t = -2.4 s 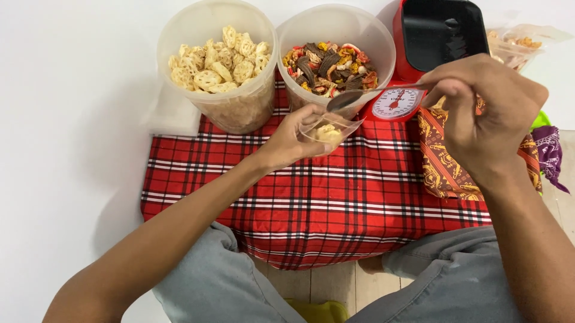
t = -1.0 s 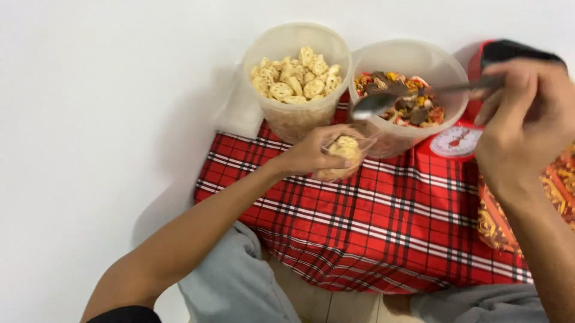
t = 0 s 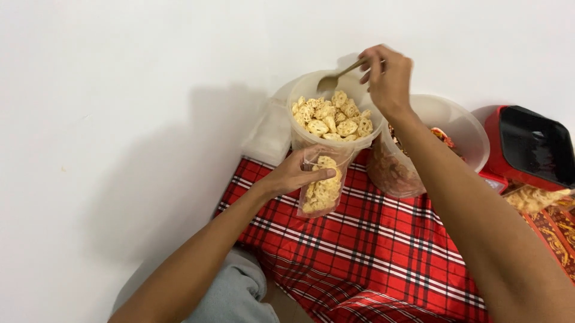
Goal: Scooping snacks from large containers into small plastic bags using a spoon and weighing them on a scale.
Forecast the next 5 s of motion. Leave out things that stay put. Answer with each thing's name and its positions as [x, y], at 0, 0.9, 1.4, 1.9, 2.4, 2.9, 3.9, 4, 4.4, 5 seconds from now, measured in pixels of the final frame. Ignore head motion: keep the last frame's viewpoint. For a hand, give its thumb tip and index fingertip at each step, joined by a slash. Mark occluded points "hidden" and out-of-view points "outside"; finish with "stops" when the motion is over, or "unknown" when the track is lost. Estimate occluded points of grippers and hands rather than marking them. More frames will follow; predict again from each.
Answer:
metal spoon: [345, 72] [342, 80] [375, 84] [393, 128] [419, 160] [416, 179] [442, 183] [443, 182] [454, 189] [442, 184]
clear zip bag of pale crackers: [322, 183] [315, 185] [317, 188] [322, 189] [351, 192] [373, 194] [381, 195] [382, 195] stops
left hand: [331, 176]/[336, 156] [332, 169]/[335, 162] [331, 184]/[338, 165] [335, 191]/[340, 170] [361, 201]/[370, 176] [382, 205]/[393, 183] [389, 202]/[406, 175] [391, 204]/[405, 178] [397, 205]/[409, 188] [396, 205]/[404, 185]
right hand: [367, 54]/[357, 58] [373, 55]/[362, 66] [420, 57]/[407, 67] [438, 92]/[425, 104] [476, 150]/[464, 157] [466, 184]/[461, 185] [473, 183]/[475, 193] [475, 181]/[472, 191] [486, 183]/[485, 191] [484, 179]/[477, 193]

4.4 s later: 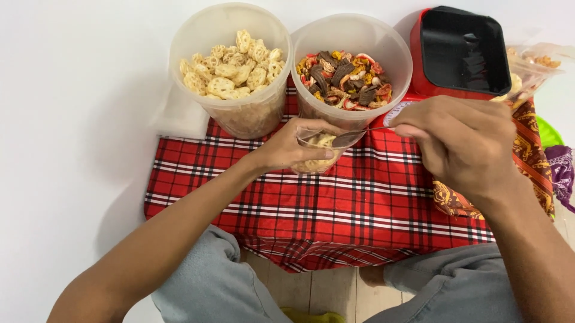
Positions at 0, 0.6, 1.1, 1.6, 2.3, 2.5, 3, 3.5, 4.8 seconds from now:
metal spoon: [367, 131] [359, 128] [361, 120] [362, 120] [350, 129] [353, 128] [386, 73] [356, 88] [365, 100]
clear zip bag of pale crackers: [318, 152] [321, 151] [319, 153] [324, 152] [317, 152] [317, 153] [305, 148] [301, 147] [344, 161]
left hand: [331, 158]/[343, 136] [331, 158]/[339, 133] [328, 151]/[336, 139] [331, 146]/[333, 144] [322, 160]/[338, 128] [323, 153]/[331, 143] [314, 144]/[323, 128] [310, 152]/[314, 131] [351, 146]/[352, 130]
right hand: [397, 117]/[399, 126] [399, 113]/[396, 129] [400, 97]/[393, 107] [396, 105]/[396, 112] [372, 116]/[371, 117] [374, 117]/[374, 121] [423, 47]/[415, 64] [360, 92]/[369, 90] [371, 153]/[371, 144]

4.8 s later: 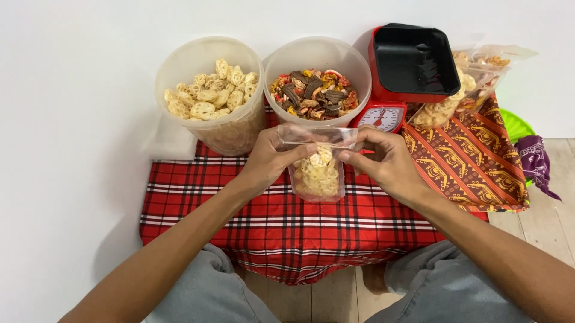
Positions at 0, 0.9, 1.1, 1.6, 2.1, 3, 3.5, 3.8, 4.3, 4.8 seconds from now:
clear zip bag of pale crackers: [317, 165] [316, 163] [321, 163] [319, 167] [316, 170] [316, 174] [305, 166] [309, 165] [309, 161] [313, 163]
left hand: [319, 150]/[320, 136] [315, 155]/[315, 144] [314, 158]/[313, 148] [317, 163]/[319, 154] [315, 164]/[318, 159] [316, 163]/[318, 153] [301, 154]/[304, 147] [308, 163]/[312, 156] [305, 157]/[305, 150] [308, 155]/[307, 150]
right hand: [341, 155]/[340, 146] [337, 155]/[335, 148] [338, 156]/[337, 150] [335, 165]/[332, 158] [329, 169]/[328, 155] [323, 167]/[324, 163] [329, 165]/[333, 159] [326, 167]/[326, 160] [331, 163]/[331, 158] [332, 159]/[332, 155]

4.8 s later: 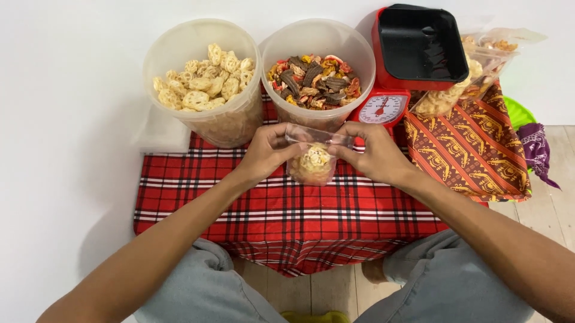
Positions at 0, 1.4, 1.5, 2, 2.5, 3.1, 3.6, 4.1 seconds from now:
clear zip bag of pale crackers: [314, 156] [366, 141] [380, 136] [432, 28] outside outside stops
left hand: [309, 148]/[307, 143] [382, 124]/[382, 119] [398, 114]/[395, 111] outside [395, 19]/outside [392, 19]/outside [391, 15]/outside [392, 22]/outside
right hand: [333, 152]/[333, 148] [409, 130]/[406, 127] [421, 117]/[416, 112] [451, 58]/[469, 36] outside [409, 9]/outside [415, 10]/outside [419, 8]/outside

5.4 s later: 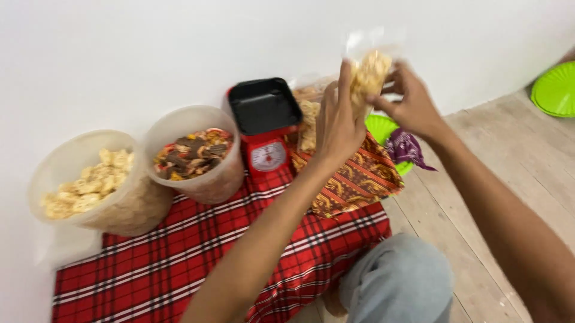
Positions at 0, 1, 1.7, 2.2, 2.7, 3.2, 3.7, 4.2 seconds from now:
clear zip bag of pale crackers: [370, 72] [343, 109] [347, 110] [348, 117] stops
empty clear zip bag: hidden hidden hidden hidden hidden [67, 235] [59, 241] [46, 251]
left hand: [363, 105]/[347, 61] [354, 150]/[328, 120] [353, 155]/[334, 129] [331, 192]/[333, 177] [145, 293]/[151, 276] [70, 266]/[71, 262] [43, 262]/[39, 265] [12, 267]/[12, 268]
right hand: [366, 98]/[378, 69] [348, 120]/[357, 104] [352, 122]/[364, 105] [375, 109]/[386, 91] [295, 158]/[285, 151] [246, 263]/[232, 261] [238, 273]/[228, 269] [234, 272]/[222, 267]

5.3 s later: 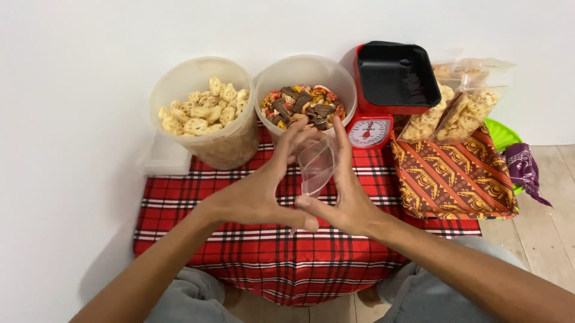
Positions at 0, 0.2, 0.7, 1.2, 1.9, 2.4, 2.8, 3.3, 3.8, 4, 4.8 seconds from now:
empty clear zip bag: [314, 170] [309, 172] [305, 174] [293, 153] [301, 143] [289, 136] [253, 144] [229, 138] [235, 157] [234, 152] [264, 161]
left hand: [313, 219]/[301, 112] [311, 205]/[304, 118] [311, 204]/[320, 146] [301, 160]/[278, 91] [304, 148]/[296, 101] [279, 146]/[266, 87] [223, 144]/[215, 94] [184, 125]/[191, 91] [206, 136]/[209, 110] [208, 138]/[209, 108] [268, 162]/[249, 112]
right hand: [301, 197]/[337, 120] [298, 206]/[335, 117] [294, 204]/[333, 117] [280, 215]/[331, 125] [312, 218]/[357, 126] [356, 206]/[340, 194] [320, 189]/[312, 203] [296, 179]/[292, 194] [262, 223]/[270, 137] [264, 208]/[262, 141] [273, 216]/[270, 141]

